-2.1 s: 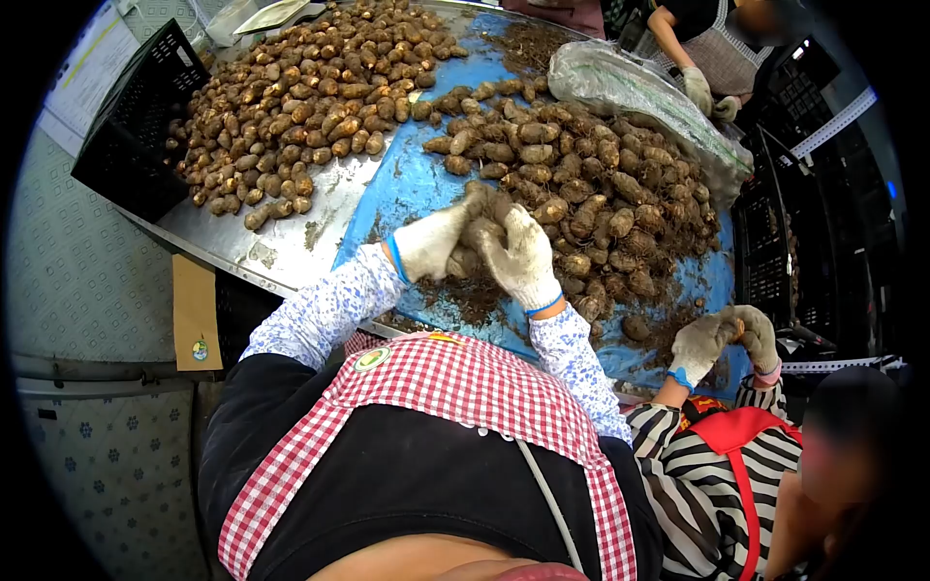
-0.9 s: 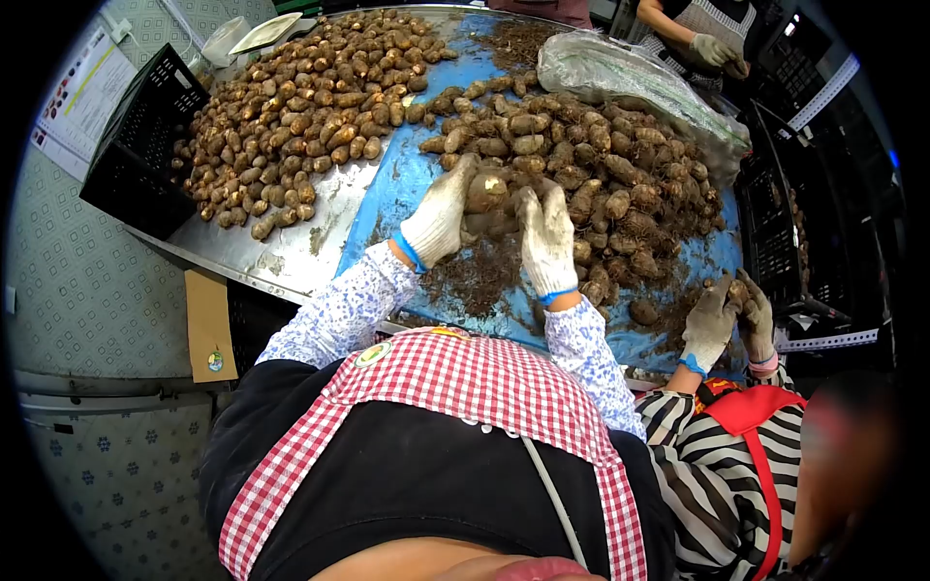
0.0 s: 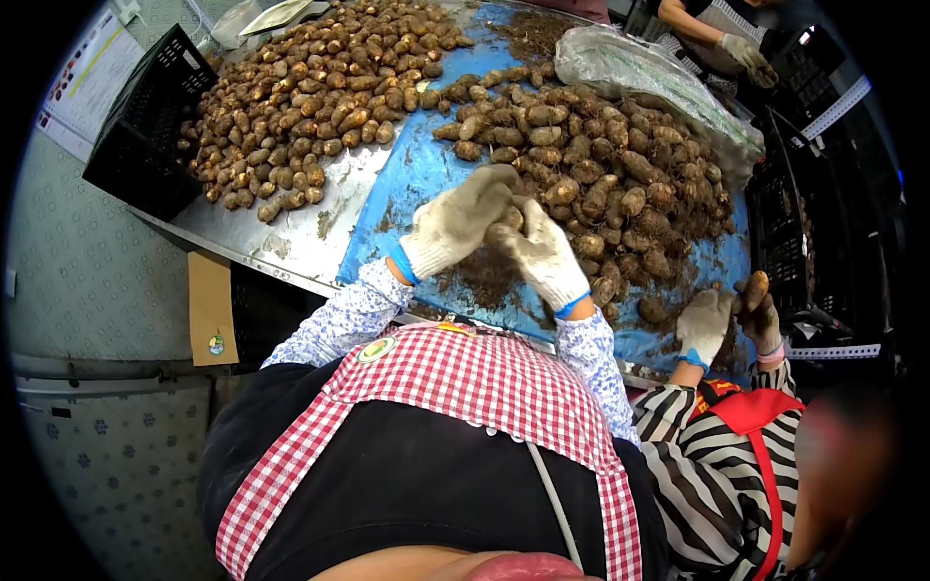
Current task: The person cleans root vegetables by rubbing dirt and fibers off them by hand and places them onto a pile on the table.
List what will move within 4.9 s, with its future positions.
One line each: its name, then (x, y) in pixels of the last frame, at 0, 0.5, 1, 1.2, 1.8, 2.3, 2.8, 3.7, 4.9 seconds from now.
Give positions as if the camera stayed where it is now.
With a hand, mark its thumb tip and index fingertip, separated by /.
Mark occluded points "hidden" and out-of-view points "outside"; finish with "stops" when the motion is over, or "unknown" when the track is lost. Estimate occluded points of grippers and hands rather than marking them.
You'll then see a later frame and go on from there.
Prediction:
plump brown taro root: (506, 216) (508, 214) (496, 229) (497, 226) (514, 211) (513, 206) (519, 209) (460, 173) (525, 205)
left hand: (503, 194)/(514, 181) (496, 203)/(504, 174) (481, 196)/(488, 188) (463, 199)/(469, 191) (489, 211)/(501, 188) (497, 203)/(506, 178) (497, 216)/(493, 200) (424, 170)/(456, 158) (481, 214)/(485, 186)
right hand: (501, 230)/(505, 205) (495, 233)/(512, 197) (492, 244)/(507, 208) (519, 258)/(517, 204) (528, 225)/(535, 198) (517, 229)/(532, 197) (518, 228)/(535, 196) (509, 242)/(520, 240) (535, 220)/(534, 193)

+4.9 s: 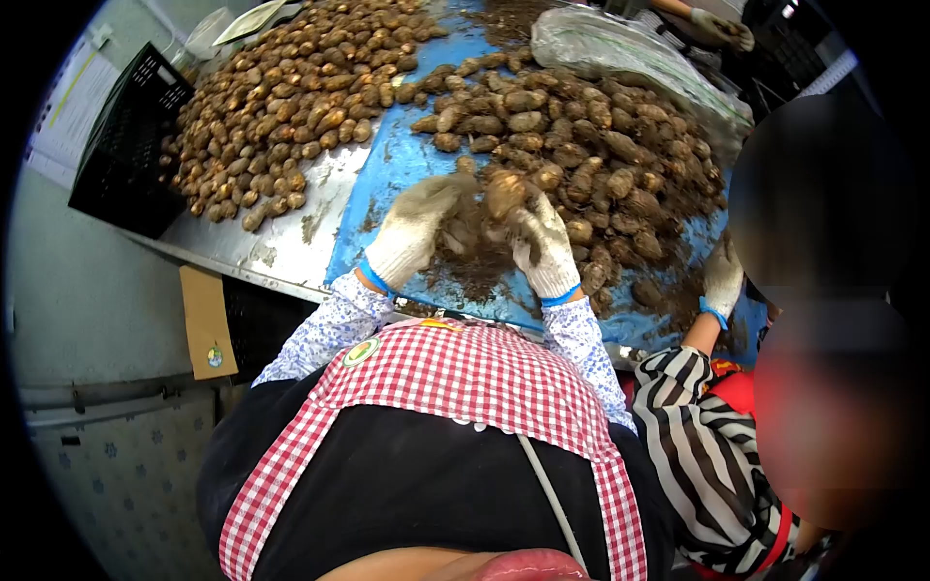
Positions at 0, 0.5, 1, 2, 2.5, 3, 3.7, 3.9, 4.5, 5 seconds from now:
plump brown taro root: (506, 195) (659, 199) (706, 184) hidden hidden hidden hidden hidden hidden hidden
pale-tipped brown taro root: hidden hidden hidden (495, 203) (499, 190) (500, 194) (497, 190) (493, 189) (489, 184) (486, 193)
left hand: (461, 208)/(464, 179) (465, 224)/(467, 211) (460, 220)/(469, 213) (436, 118)/(419, 99) (459, 142)/(476, 120) (491, 191)/(484, 184) (454, 181)/(467, 159) (451, 173)/(468, 166) (452, 181)/(480, 190) (450, 184)/(471, 200)
right hand: (517, 210)/(515, 182) (654, 212)/(670, 206) (718, 189)/(713, 172) (499, 240)/(494, 223) (522, 194)/(528, 174) (511, 206)/(517, 202) (508, 203)/(501, 195) (490, 207)/(483, 207) (487, 204)/(491, 203) (493, 213)/(500, 212)

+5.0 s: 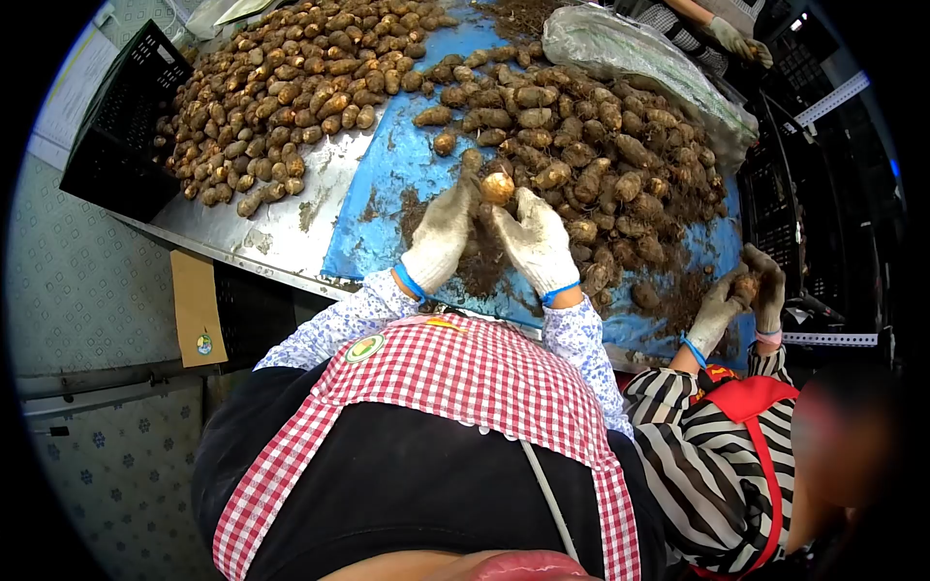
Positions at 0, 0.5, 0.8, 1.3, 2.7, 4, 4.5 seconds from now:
pale-tipped brown taro root: (496, 190) (487, 198) (475, 198) (506, 208) (499, 230) (381, 87) hidden
oblong brown taro root: (471, 161) (471, 161) (471, 161) (471, 161) (471, 161) (471, 161) (494, 169)
left hand: (461, 178)/(479, 196) (459, 181)/(493, 186) (461, 188)/(478, 194) (474, 184)/(479, 172) (481, 203)/(492, 197) (401, 97)/(400, 85) (475, 180)/(490, 160)
right hand: (502, 211)/(509, 210) (508, 210)/(515, 182) (518, 224)/(522, 219) (515, 218)/(512, 192) (528, 197)/(537, 193) (488, 219)/(482, 213) (530, 190)/(544, 174)

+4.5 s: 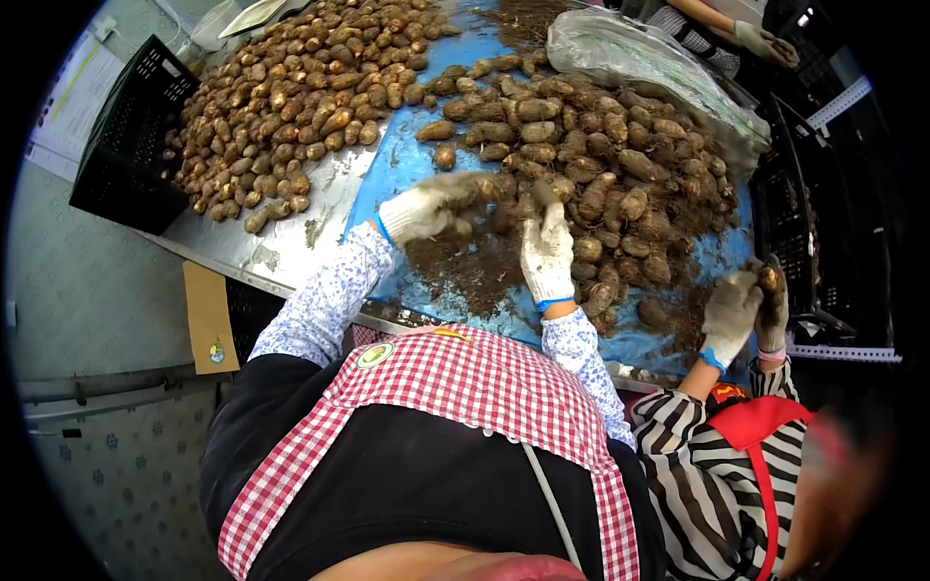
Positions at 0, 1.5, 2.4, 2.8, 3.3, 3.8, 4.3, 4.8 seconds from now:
oblong brown taro root: (494, 189) (479, 202) (475, 207) (476, 234) (477, 238) (497, 249) (479, 232) (461, 257)
left hand: (473, 202)/(490, 180) (465, 187)/(488, 174) (444, 192)/(472, 178) (465, 228)/(475, 192) (437, 181)/(485, 202) (485, 244)/(487, 221) (452, 220)/(457, 195) (462, 199)/(483, 214)
right hand: (529, 212)/(543, 194) (495, 231)/(513, 222) (487, 223)/(501, 198) (506, 241)/(500, 216) (506, 250)/(503, 219) (501, 234)/(497, 216) (510, 245)/(500, 223) (472, 264)/(481, 233)

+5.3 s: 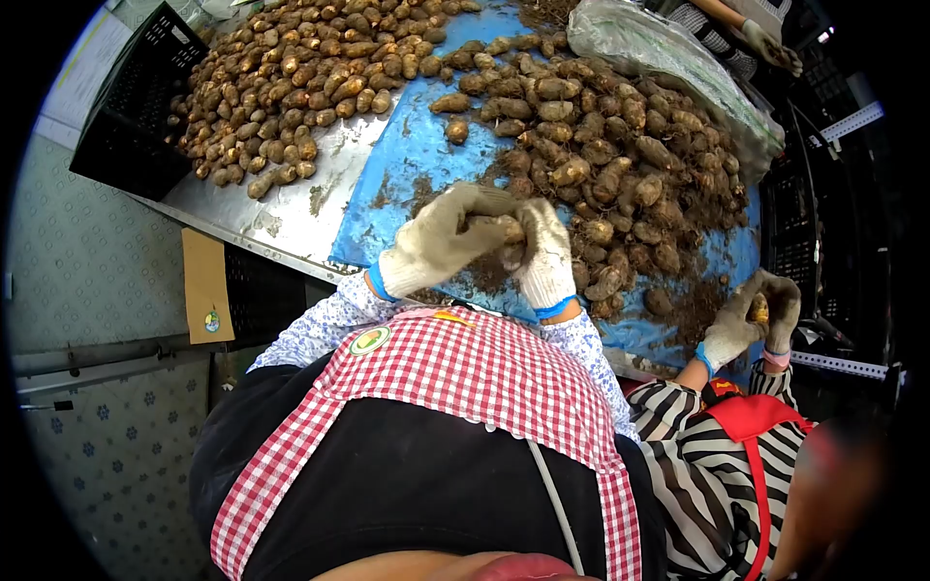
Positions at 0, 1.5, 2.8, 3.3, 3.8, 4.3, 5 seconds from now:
small round taro root: (456, 131) (505, 199) (487, 189) (508, 200) (516, 204) (512, 165) (519, 203)
left hand: (494, 227)/(501, 199) (480, 188)/(506, 158) (465, 163)/(505, 184) (496, 169)/(516, 191) (502, 188)/(511, 172) (476, 170)/(510, 148) (516, 196)/(516, 164)
right hand: (527, 207)/(518, 207) (500, 209)/(518, 167) (513, 211)/(520, 186) (500, 213)/(521, 181) (514, 219)/(526, 225) (545, 206)/(555, 219) (561, 186)/(558, 173)

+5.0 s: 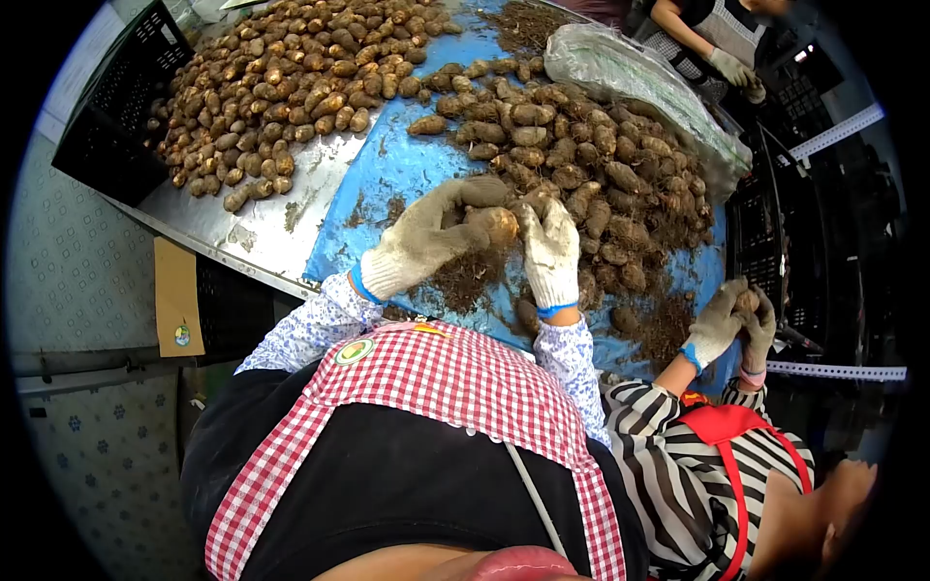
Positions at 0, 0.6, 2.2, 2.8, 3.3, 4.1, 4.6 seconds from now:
small round taro root: (494, 227) (509, 221) (325, 36) hidden hidden hidden hidden
tapered brown taro root: (427, 126) (427, 126) (427, 126) (464, 162) (490, 222) (503, 226) (486, 240)
left hand: (492, 220)/(493, 189) (469, 192)/(480, 169) (325, 45)/(340, 40) (459, 175)/(465, 169) (471, 232)/(473, 215) (492, 240)/(500, 206) (478, 247)/(488, 223)
right hand: (533, 210)/(532, 198) (512, 234)/(505, 206) (466, 250)/(481, 258) (494, 222)/(509, 212) (493, 219)/(494, 222) (517, 231)/(524, 220) (486, 253)/(479, 249)

